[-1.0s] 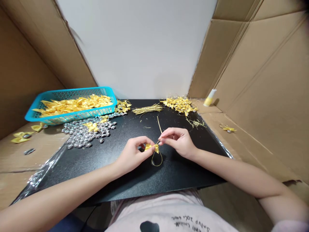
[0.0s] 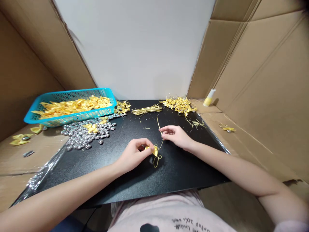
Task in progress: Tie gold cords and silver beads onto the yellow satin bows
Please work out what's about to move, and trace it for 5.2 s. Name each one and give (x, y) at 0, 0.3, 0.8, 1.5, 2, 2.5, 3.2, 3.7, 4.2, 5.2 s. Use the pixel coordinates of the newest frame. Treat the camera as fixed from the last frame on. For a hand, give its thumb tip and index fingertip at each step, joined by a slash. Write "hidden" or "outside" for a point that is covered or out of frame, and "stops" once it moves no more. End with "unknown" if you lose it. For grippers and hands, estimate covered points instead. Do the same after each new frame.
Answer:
yellow satin bow: (153, 150) (153, 148) (153, 149) (157, 149) (155, 154) (151, 154) (150, 147) (151, 150) (150, 144) (152, 145)
left hand: (155, 148)/(153, 153) (154, 147)/(154, 151) (154, 148)/(154, 150) (155, 150)/(152, 150) (152, 152)/(149, 152) (148, 154)/(146, 151) (149, 144)/(146, 143) (154, 148)/(149, 149) (149, 141)/(144, 142) (148, 147)/(148, 149)
right hand: (161, 136)/(160, 132) (158, 145)/(158, 146) (159, 146)/(160, 150) (163, 143)/(164, 146) (159, 148)/(156, 149) (162, 140)/(167, 146) (157, 147)/(158, 145) (153, 150)/(157, 150) (153, 153)/(157, 153) (155, 146)/(159, 148)

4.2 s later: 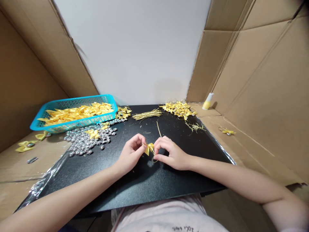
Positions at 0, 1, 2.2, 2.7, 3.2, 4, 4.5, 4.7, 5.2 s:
yellow satin bow: (150, 149) (152, 149) (155, 158) (158, 159) (159, 159) (157, 155) (157, 157) (155, 152) (155, 152)
looped gold cord: (154, 157) hidden (158, 158) hidden hidden (158, 164) stops
left hand: (149, 145)/(144, 146) (148, 152)/(148, 153) (153, 154)/(151, 157) (157, 157)/(153, 159) (155, 161)/(154, 163) (155, 153)/(153, 155) (155, 154)/(153, 156) (154, 149)/(151, 150) (154, 152)/(152, 151)
right hand: (153, 157)/(157, 157) (155, 151)/(159, 152) (160, 151)/(157, 151) (163, 151)/(163, 155) (165, 154)/(165, 155) (162, 151)/(161, 149) (161, 150)/(162, 153) (162, 148)/(163, 151) (157, 154)/(159, 153)

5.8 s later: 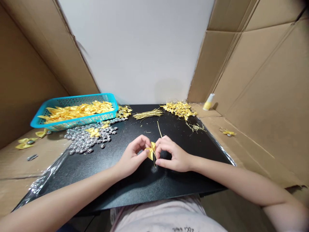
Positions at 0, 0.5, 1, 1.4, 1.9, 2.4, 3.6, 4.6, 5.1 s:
yellow satin bow: (152, 150) (151, 147) (143, 137) (144, 137) (146, 140) (147, 140) (151, 158) (162, 150) (158, 151)
looped gold cord: (155, 161) (162, 153) (159, 133) (158, 137) (159, 139) (160, 143) (167, 151) (161, 163) (167, 166)
left hand: (151, 149)/(149, 148) (150, 147)/(148, 145) (140, 137)/(139, 135) (142, 138)/(142, 137) (145, 139)/(149, 139) (145, 139)/(149, 139) (153, 150)/(154, 160) (162, 147)/(164, 152) (163, 152)/(162, 155)
right hand: (154, 163)/(160, 161) (157, 153)/(166, 150) (171, 131)/(173, 130) (164, 147)/(171, 145) (172, 138)/(164, 129) (173, 143)/(159, 126) (173, 131)/(161, 122) (166, 152)/(169, 149) (170, 149)/(172, 155)

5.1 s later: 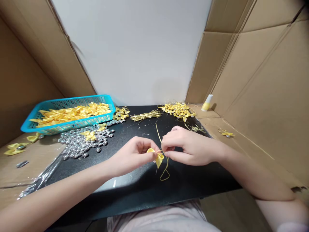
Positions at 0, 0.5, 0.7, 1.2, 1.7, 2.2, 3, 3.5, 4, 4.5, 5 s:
yellow satin bow: (156, 156) (156, 157) (155, 157) (153, 153) (152, 150) (151, 143) (149, 138) (142, 127) (151, 137) (153, 142) (152, 143)
looped gold cord: (165, 171) (165, 171) (167, 174) (158, 167) (156, 165) (156, 159) (157, 153) (144, 156) (152, 164) (152, 169) (148, 165)
left hand: (162, 157)/(160, 159) (157, 156)/(155, 162) (157, 155)/(154, 162) (156, 150)/(154, 156) (155, 146)/(153, 152) (151, 145)/(154, 148) (149, 140)/(151, 143) (142, 129)/(142, 132) (150, 139)/(150, 139) (154, 141)/(150, 145) (151, 143)/(152, 147)
right hand: (169, 153)/(170, 160) (169, 156)/(174, 161) (170, 159)/(176, 165) (168, 165)/(172, 168) (168, 153)/(168, 156) (156, 152)/(159, 150) (156, 146)/(161, 151) (162, 207)/(160, 199) (153, 146)/(159, 157) (158, 148)/(170, 162) (159, 151)/(172, 161)

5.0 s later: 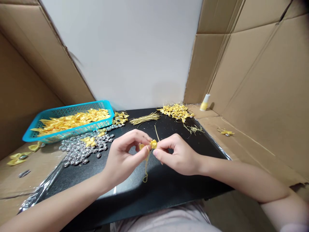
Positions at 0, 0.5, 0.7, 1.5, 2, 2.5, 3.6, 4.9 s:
left hand: (149, 146)/(150, 149) (149, 149)/(149, 153) (148, 150)/(150, 153) (149, 152)/(152, 153) (150, 152)/(153, 154) (151, 145)/(151, 148) (147, 158)/(154, 162) (149, 149)/(151, 152)
right hand: (156, 154)/(169, 163) (154, 158)/(169, 166) (154, 158)/(171, 164) (154, 156)/(169, 168) (154, 155)/(162, 167) (154, 148)/(155, 147) (152, 148)/(156, 150) (153, 150)/(153, 151)

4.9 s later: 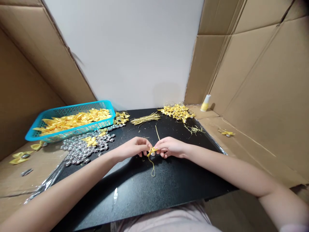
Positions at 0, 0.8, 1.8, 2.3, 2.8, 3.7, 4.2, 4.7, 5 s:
yellow satin bow: (152, 151) (153, 144) (156, 154) (157, 155) (157, 156) (153, 153) (154, 153) (153, 152) (153, 151)
left hand: (150, 149)/(152, 152) (151, 143)/(152, 145) (154, 160)/(155, 160) (155, 160)/(153, 160) (155, 161)/(154, 162) (154, 156)/(155, 158) (154, 157)/(153, 159) (154, 155)/(154, 158) (154, 156)/(155, 157)
right hand: (153, 150)/(154, 151) (155, 143)/(156, 145) (157, 158)/(163, 159) (157, 160)/(161, 160) (157, 160)/(162, 161) (156, 154)/(156, 155) (155, 156)/(156, 155) (154, 152)/(156, 154) (154, 152)/(155, 153)

